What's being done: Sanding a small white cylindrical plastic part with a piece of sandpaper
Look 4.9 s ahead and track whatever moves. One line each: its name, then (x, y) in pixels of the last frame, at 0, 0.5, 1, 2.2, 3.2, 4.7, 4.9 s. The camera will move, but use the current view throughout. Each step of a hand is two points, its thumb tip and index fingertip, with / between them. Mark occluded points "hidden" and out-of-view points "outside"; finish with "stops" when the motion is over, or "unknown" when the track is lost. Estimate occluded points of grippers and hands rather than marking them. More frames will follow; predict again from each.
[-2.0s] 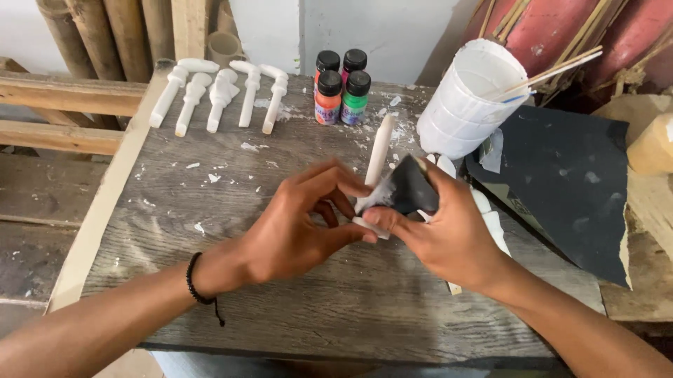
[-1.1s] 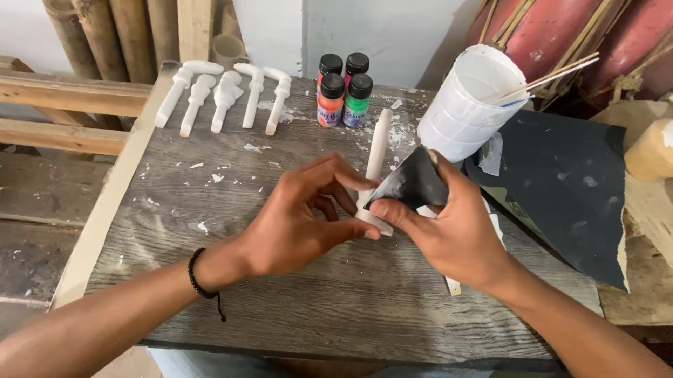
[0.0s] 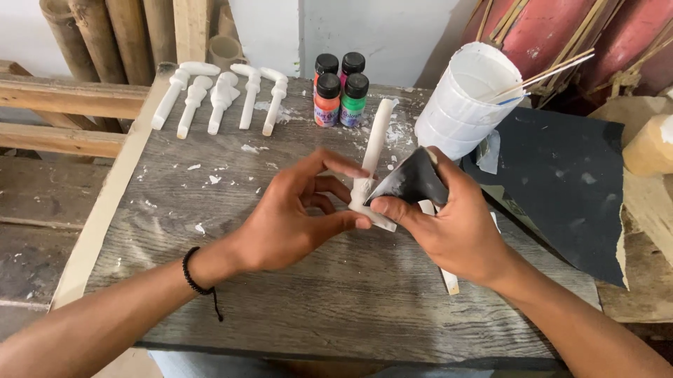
folded piece of black sandpaper: (411, 181) (408, 184) (405, 190) (396, 196) (387, 202) (382, 207) (392, 197)
left hand: (366, 225)/(362, 179) (368, 235)/(374, 181) (370, 240)/(374, 196) (373, 241)/(369, 197) (372, 238)/(367, 201) (373, 231)/(371, 202) (374, 235)/(373, 193)
right hand: (376, 199)/(395, 188) (369, 205)/(390, 185) (366, 214)/(394, 206) (362, 216)/(395, 202) (359, 219)/(390, 205) (357, 221)/(378, 207) (364, 216)/(397, 204)

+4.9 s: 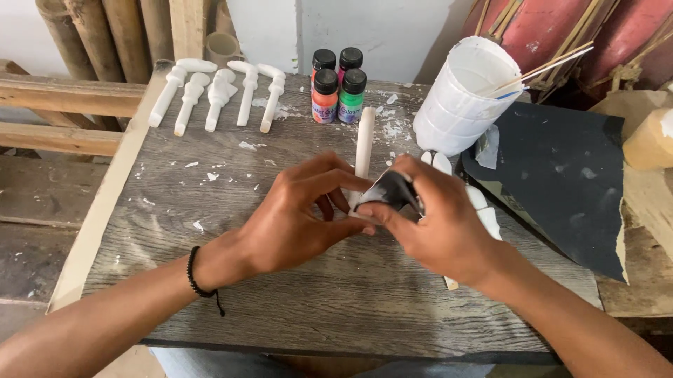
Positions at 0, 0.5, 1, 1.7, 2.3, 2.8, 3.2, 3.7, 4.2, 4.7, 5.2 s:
folded piece of black sandpaper: (389, 192) (389, 192) (380, 199) (397, 185) (393, 186) (405, 180) (398, 184) (397, 184) (386, 192) (399, 181) (395, 180)
left hand: (372, 230)/(370, 188) (370, 230)/(370, 190) (365, 218)/(368, 191) (373, 233)/(372, 190) (372, 233)/(370, 193) (366, 236)/(371, 191) (372, 236)/(370, 194) (369, 238)/(372, 200) (371, 230)/(365, 197) (368, 240)/(367, 197) (372, 235)/(371, 192)
right hand: (362, 212)/(394, 199) (362, 213)/(389, 193) (355, 216)/(378, 201) (365, 213)/(394, 199) (360, 211)/(390, 198) (366, 210)/(393, 190) (366, 209)/(396, 199) (364, 215)/(392, 200) (355, 211)/(380, 196) (364, 211)/(390, 194) (364, 210)/(387, 194)

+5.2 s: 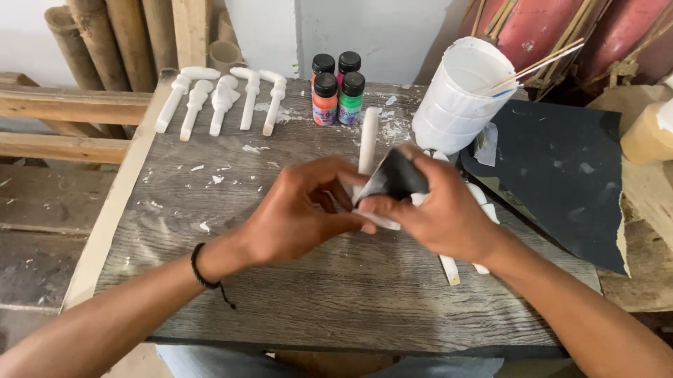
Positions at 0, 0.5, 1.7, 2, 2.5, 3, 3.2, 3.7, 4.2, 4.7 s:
white bent cylindrical plastic part: (366, 170) (369, 155) (369, 181) (370, 182) (365, 180) (372, 181) (372, 175) (367, 180) stops
folded piece of black sandpaper: (393, 177) (413, 158) (387, 195) (387, 196) (388, 197) (393, 194) (390, 189) (384, 196) (401, 184) (392, 191)
left hand: (372, 231)/(371, 190) (365, 203)/(368, 158) (373, 240)/(371, 203) (373, 240)/(370, 201) (373, 239)/(367, 198) (377, 241)/(375, 204) (370, 231)/(375, 193) (375, 240)/(369, 204) (370, 232)/(370, 189) (373, 238)/(371, 196)
right hand: (364, 208)/(386, 192) (380, 179)/(392, 165) (366, 215)/(386, 197) (366, 217)/(386, 199) (369, 218)/(386, 190) (370, 221)/(391, 191) (367, 213)/(386, 190) (365, 217)/(387, 198) (376, 202)/(401, 185) (368, 214)/(395, 195)

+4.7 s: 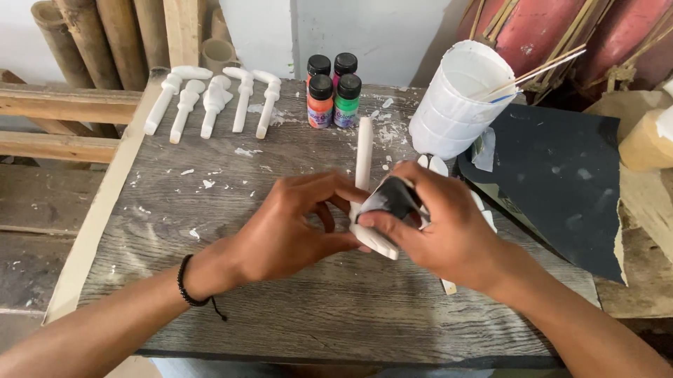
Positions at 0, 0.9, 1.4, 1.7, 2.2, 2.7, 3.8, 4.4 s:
white bent cylindrical plastic part: (362, 184) (363, 189) (365, 191) (366, 191) (365, 188) (358, 179) (362, 178) (354, 167)
folded piece of black sandpaper: (390, 201) (379, 207) (378, 213) (383, 211) (394, 201) (397, 187) (404, 184) (435, 169)
left hand: (369, 249)/(368, 206) (371, 246)/(362, 217) (373, 256)/(367, 221) (373, 257)/(363, 222) (371, 258)/(369, 212) (369, 245)/(364, 201) (364, 238)/(363, 198) (358, 221)/(361, 180)
right hand: (365, 223)/(393, 204) (359, 226)/(378, 206) (360, 232)/(377, 212) (362, 232)/(381, 209) (368, 229)/(387, 189) (364, 216)/(397, 197) (365, 208)/(393, 192) (393, 189)/(417, 166)

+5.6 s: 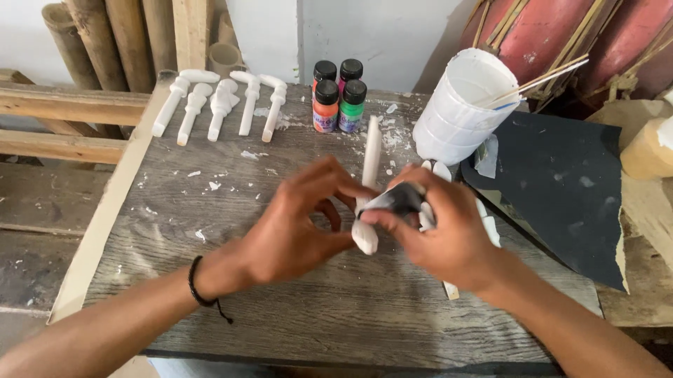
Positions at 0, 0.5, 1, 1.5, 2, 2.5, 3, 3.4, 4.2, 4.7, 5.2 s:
white bent cylindrical plastic part: (369, 184) (366, 183) (367, 185) (364, 187) (366, 188) (380, 174) stops
folded piece of black sandpaper: (396, 200) (402, 206) (394, 217) (392, 217) (406, 201) (431, 183) (429, 185) (427, 186) (417, 187) (420, 186) (426, 182)
left hand: (368, 235)/(374, 195) (371, 229)/(374, 192) (370, 229)/(374, 197) (366, 231)/(375, 201) (364, 233)/(372, 201) (370, 221)/(369, 172) (370, 234)/(366, 183) (364, 229)/(367, 183) (365, 226)/(368, 184) (362, 225)/(368, 184) (367, 229)/(363, 183)
right hand: (366, 224)/(392, 198) (371, 223)/(400, 197) (366, 226)/(385, 211) (363, 226)/(381, 213) (370, 216)/(402, 195) (391, 194)/(422, 179) (388, 199)/(421, 182) (386, 201)/(417, 184) (382, 203)/(411, 184) (384, 198)/(414, 182) (388, 195)/(419, 182)

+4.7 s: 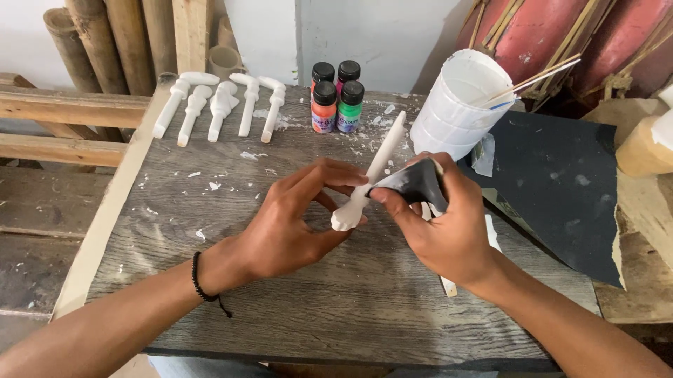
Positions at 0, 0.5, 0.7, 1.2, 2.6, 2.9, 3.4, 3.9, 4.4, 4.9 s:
folded piece of black sandpaper: (415, 183) (421, 179) (423, 179) (424, 177) (419, 182) (414, 183) (402, 190) (404, 187) (420, 178) (412, 190)
left hand: (359, 222)/(364, 181) (363, 226)/(359, 180) (360, 225)/(352, 193) (355, 224)/(354, 192) (368, 231)/(364, 184) (367, 228)/(366, 185) (368, 230)/(362, 188) (366, 228)/(363, 187) (364, 223)/(369, 183) (359, 213)/(349, 195)
right hand: (380, 195)/(409, 179) (384, 192)/(414, 179) (385, 191)/(414, 179) (386, 191)/(413, 175) (383, 195)/(410, 183) (378, 197)/(403, 182) (368, 207)/(393, 197) (370, 201)/(396, 195) (384, 183)/(409, 178) (372, 199)/(399, 190)

